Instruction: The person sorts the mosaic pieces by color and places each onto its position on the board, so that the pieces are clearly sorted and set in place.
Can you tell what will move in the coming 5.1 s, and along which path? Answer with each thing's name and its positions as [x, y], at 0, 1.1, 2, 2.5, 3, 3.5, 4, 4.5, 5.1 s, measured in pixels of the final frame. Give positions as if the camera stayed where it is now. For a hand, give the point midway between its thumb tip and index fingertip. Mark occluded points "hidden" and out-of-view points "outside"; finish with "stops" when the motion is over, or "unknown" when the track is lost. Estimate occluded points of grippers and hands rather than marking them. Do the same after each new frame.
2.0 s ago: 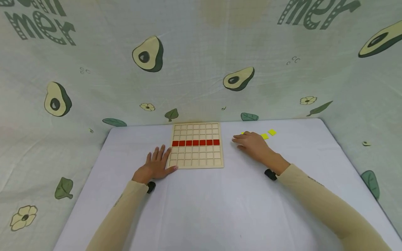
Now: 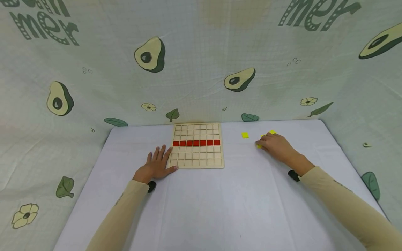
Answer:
yellow square tile: [259, 146] [245, 142] [202, 146] [185, 148] [174, 150] stops
right hand: [263, 147] [247, 143] [203, 147] [185, 150] [175, 149] [175, 150] [175, 151] [183, 149] [211, 142]

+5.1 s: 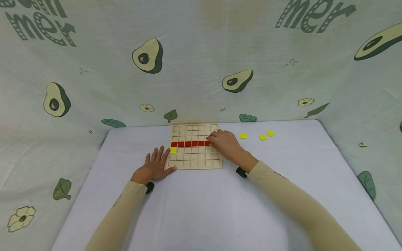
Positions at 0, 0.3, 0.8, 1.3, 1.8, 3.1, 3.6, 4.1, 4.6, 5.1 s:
yellow square tile: [243, 136] [243, 136] [243, 136] [243, 136] [243, 138] [234, 138] [217, 141] hidden hidden hidden
right hand: [209, 143] [226, 141] [245, 138] [245, 137] [244, 138] [235, 139] [219, 142] [199, 147] [181, 149] [178, 149]

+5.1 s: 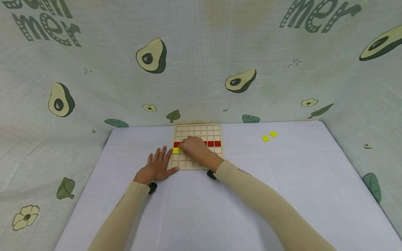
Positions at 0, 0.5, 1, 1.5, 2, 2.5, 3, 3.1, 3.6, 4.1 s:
right hand: [180, 149] [182, 150] [181, 151] [185, 153] [198, 148] [226, 142] [254, 138] [258, 138] [267, 139] [268, 141]

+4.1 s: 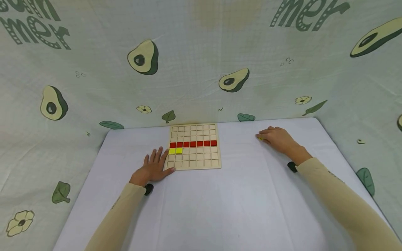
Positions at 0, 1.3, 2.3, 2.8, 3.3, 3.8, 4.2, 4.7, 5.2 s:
yellow square tile: [260, 139] [252, 137] [213, 146] hidden hidden hidden [184, 151] stops
right hand: [263, 139] [255, 139] [214, 148] [198, 150] [187, 153] stops

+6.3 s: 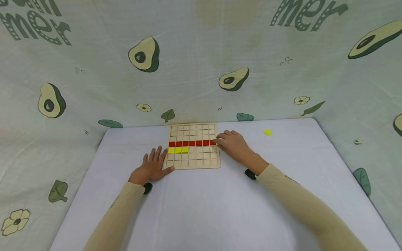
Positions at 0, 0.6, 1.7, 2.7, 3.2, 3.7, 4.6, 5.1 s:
yellow square tile: [268, 132] hidden [267, 131] [265, 136] [260, 136] [250, 136] [219, 141] [204, 147]
right hand: [217, 144] [253, 138] [271, 133] [268, 136] [263, 137] [253, 137] [221, 142] [205, 148]

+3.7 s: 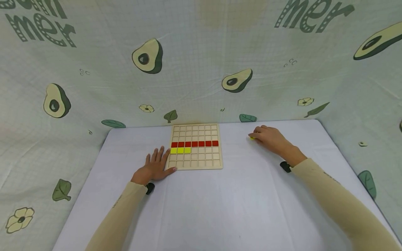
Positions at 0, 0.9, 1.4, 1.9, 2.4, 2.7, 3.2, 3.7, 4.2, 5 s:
yellow square tile: [252, 137] [221, 142] [206, 148] [200, 149] [195, 150] stops
right hand: [255, 138] [223, 144] [207, 149] [196, 152] [195, 151] [194, 152] [195, 153] [199, 155] [198, 156] [220, 153]

